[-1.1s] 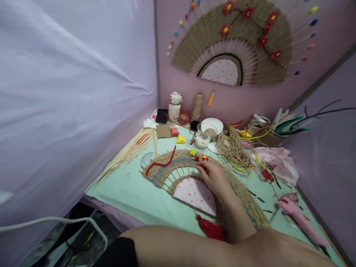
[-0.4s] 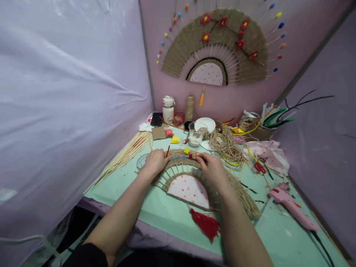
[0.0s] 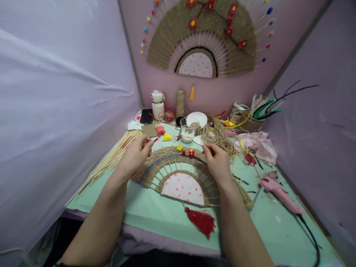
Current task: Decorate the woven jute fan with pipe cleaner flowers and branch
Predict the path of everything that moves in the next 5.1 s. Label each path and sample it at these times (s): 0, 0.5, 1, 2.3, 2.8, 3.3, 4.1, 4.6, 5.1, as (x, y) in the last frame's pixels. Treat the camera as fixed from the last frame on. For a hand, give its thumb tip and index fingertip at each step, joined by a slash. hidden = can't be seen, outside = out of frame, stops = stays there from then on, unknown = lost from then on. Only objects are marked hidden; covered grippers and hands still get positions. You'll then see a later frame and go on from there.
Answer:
red pipe cleaner: (154, 142) (189, 153) (186, 160) (171, 152) (181, 142) (176, 142) (174, 143) (179, 139) (177, 138)
left hand: (155, 142)/(153, 148) (189, 153)/(187, 157) (186, 155)/(187, 160) (165, 142)/(163, 140) (172, 140)/(177, 143) (181, 151)/(180, 153) (181, 149)/(178, 152) (181, 150)/(180, 150) (184, 152)/(183, 150)
right hand: (204, 146)/(202, 149) (202, 146)/(200, 146) (189, 157)/(188, 158) (179, 163)/(180, 164) (184, 157)/(184, 161) (183, 158)/(182, 162) (224, 160)/(232, 137) (183, 159)/(186, 165) (183, 159)/(184, 163)

